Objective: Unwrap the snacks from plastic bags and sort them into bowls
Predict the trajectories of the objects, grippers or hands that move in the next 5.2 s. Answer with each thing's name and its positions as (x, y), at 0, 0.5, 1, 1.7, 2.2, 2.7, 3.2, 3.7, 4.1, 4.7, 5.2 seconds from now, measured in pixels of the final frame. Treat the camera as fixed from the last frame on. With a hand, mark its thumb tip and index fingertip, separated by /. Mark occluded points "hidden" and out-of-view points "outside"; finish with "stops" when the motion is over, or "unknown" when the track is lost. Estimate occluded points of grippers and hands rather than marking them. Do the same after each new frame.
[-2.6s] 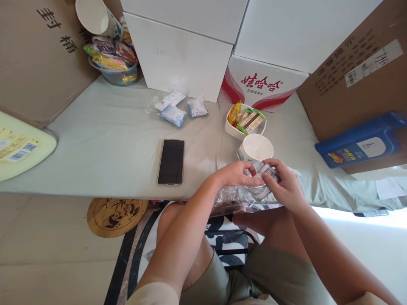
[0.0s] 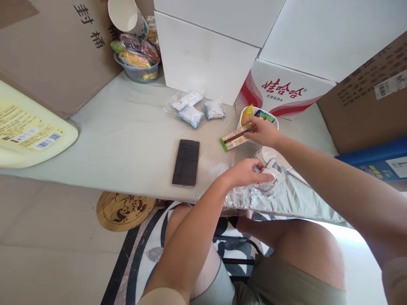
silver-white snack packet: (272, 177) (272, 177) (274, 148) (276, 125) (275, 130) (267, 132) (272, 129) stops
green-edged cracker packet: (238, 137) (258, 123) stops
clear plastic bag: (245, 197) (245, 197) (245, 197) (245, 197) (245, 197) (245, 197) (248, 185) (254, 198) (252, 186) (256, 181) (258, 179)
left hand: (277, 180)/(260, 175) (278, 177)/(264, 174) (260, 151)/(252, 155) (250, 153)/(246, 159) (252, 154)/(249, 159) (249, 154)/(247, 159) (264, 154)/(255, 159) (267, 175)/(259, 163) (250, 156)/(243, 145) (248, 157)/(229, 135) (253, 169)/(241, 157)
right hand: (245, 136)/(243, 126) (275, 109)/(273, 97) unknown

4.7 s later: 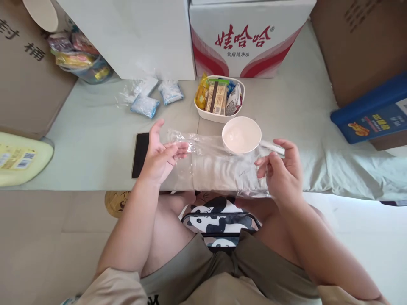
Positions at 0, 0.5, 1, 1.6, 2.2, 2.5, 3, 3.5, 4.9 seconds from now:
clear plastic bag: (219, 164) (223, 164) (224, 172) (216, 208) (213, 192) (213, 184) (227, 165) (218, 164) (212, 181)
left hand: (182, 145)/(168, 123) (190, 157)/(185, 144) (196, 154)/(192, 155) (207, 158)/(201, 159) (211, 181)/(217, 166) (202, 154)/(210, 152) (211, 175)/(232, 158) (218, 160)/(216, 156) (214, 157)/(208, 162)
right hand: (269, 152)/(272, 144) (268, 164)/(259, 163) (270, 161)/(266, 163) (231, 179)/(225, 176) (221, 189)/(220, 179) (227, 191)/(231, 189) (235, 161)/(240, 167) (233, 162)/(233, 159) (235, 163)/(229, 164)

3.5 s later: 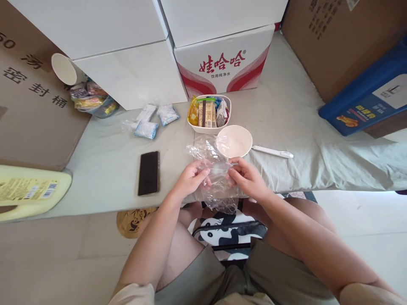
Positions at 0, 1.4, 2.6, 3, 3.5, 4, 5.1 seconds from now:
clear plastic bag: (215, 174) (211, 190) (211, 187) (211, 187) (213, 193) stops
left hand: (213, 170)/(212, 166) (207, 167)/(204, 172) (211, 173)/(208, 165) (214, 175)/(212, 170) (216, 181)/(217, 178) stops
right hand: (226, 170)/(227, 167) (228, 170)/(224, 172) (223, 179)/(221, 170) (223, 180)/(220, 174) (223, 183)/(218, 180) stops

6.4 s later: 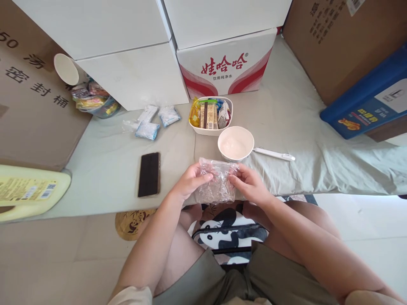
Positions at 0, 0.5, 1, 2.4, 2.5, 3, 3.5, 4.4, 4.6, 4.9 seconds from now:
clear plastic bag: (216, 181) (204, 177) (204, 177) (218, 189) (218, 190) (218, 187) (220, 177) (206, 174) (204, 169) (208, 169)
white utility knife: (274, 154) (269, 152) (264, 154) (248, 170) (242, 174) (237, 175) (240, 173) (253, 168) (258, 163) (274, 154)
left hand: (215, 175)/(212, 169) (201, 166)/(199, 164) (199, 166)/(197, 161) (217, 189)/(214, 193) (218, 189)/(216, 193) (216, 180)/(218, 175) (215, 174)/(209, 171) (208, 169)/(202, 167) (204, 164)/(197, 163) (208, 167)/(202, 166)
right hand: (227, 176)/(230, 178) (267, 156)/(263, 148) (267, 156)/(263, 150) (237, 177)/(236, 172) (231, 184)/(232, 174) (231, 178)/(230, 179) (228, 181)/(232, 174) (244, 172)/(242, 176) (248, 168)/(247, 170) (261, 158)/(261, 160)

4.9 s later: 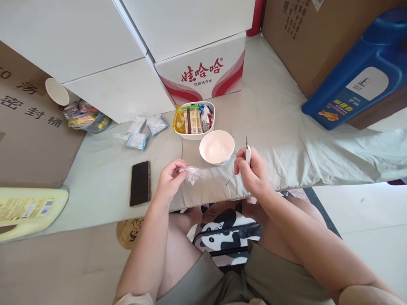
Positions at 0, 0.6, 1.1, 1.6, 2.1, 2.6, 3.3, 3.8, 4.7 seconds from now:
clear plastic bag: (191, 175) (215, 144) (213, 151) stops
white utility knife: (248, 155) (254, 142) (251, 140) (256, 137) (254, 140) (251, 136) (252, 160) (228, 180) (243, 181)
blue snack packet: (156, 125) (156, 125) (156, 125) (157, 125) (157, 125) (157, 124) (152, 142) (219, 181) (225, 179)
clear plastic snack wrapper: (156, 124) (156, 124) (156, 124) (156, 123) (156, 123) (156, 122) (150, 140) (219, 181) (227, 181)
left hand: (191, 173)/(186, 172) (213, 138)/(211, 137) (215, 146)/(216, 148) (194, 116)/(199, 105) (197, 119)/(199, 110) (158, 131)/(149, 121) (153, 153)/(156, 138) (209, 191)/(227, 184) (216, 189)/(232, 187)
right hand: (239, 160)/(238, 162) (238, 148)/(237, 145) (236, 148)/(235, 146) (235, 148)/(233, 146) (233, 149)/(231, 148) (234, 148)/(232, 147) (236, 161)/(235, 160) (228, 179)/(225, 179) (245, 177)/(239, 177)

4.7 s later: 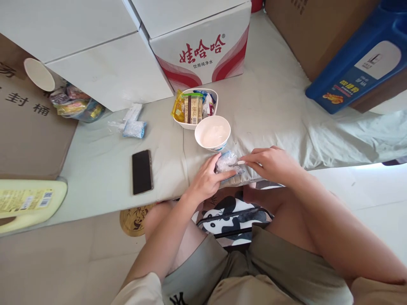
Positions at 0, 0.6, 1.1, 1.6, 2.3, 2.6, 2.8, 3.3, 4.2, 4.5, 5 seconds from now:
white utility knife: (249, 162) (252, 142) (254, 151) (260, 154) stops
clear plastic snack wrapper: (229, 167) (226, 161) (225, 162) (222, 166) (212, 166) (217, 170) (218, 172) (215, 167) (209, 167) (208, 166) (212, 172)
left hand: (219, 175)/(235, 172) (218, 175)/(233, 166) (218, 175)/(231, 164) (222, 177)/(229, 164) (199, 167)/(198, 156) (201, 170)/(208, 161) (208, 165)/(209, 167) (205, 163)/(207, 164) (198, 164)/(201, 168) (198, 170)/(199, 175) (201, 165)/(205, 160)
right hand: (247, 162)/(242, 163) (255, 145)/(248, 142) (246, 151)/(241, 150) (234, 171)/(226, 163) (230, 172)/(223, 159) (234, 164)/(232, 162) (234, 163)/(236, 161) (237, 161)/(231, 156) (237, 162)/(232, 160) (234, 173)/(231, 172) (234, 171)/(235, 175)

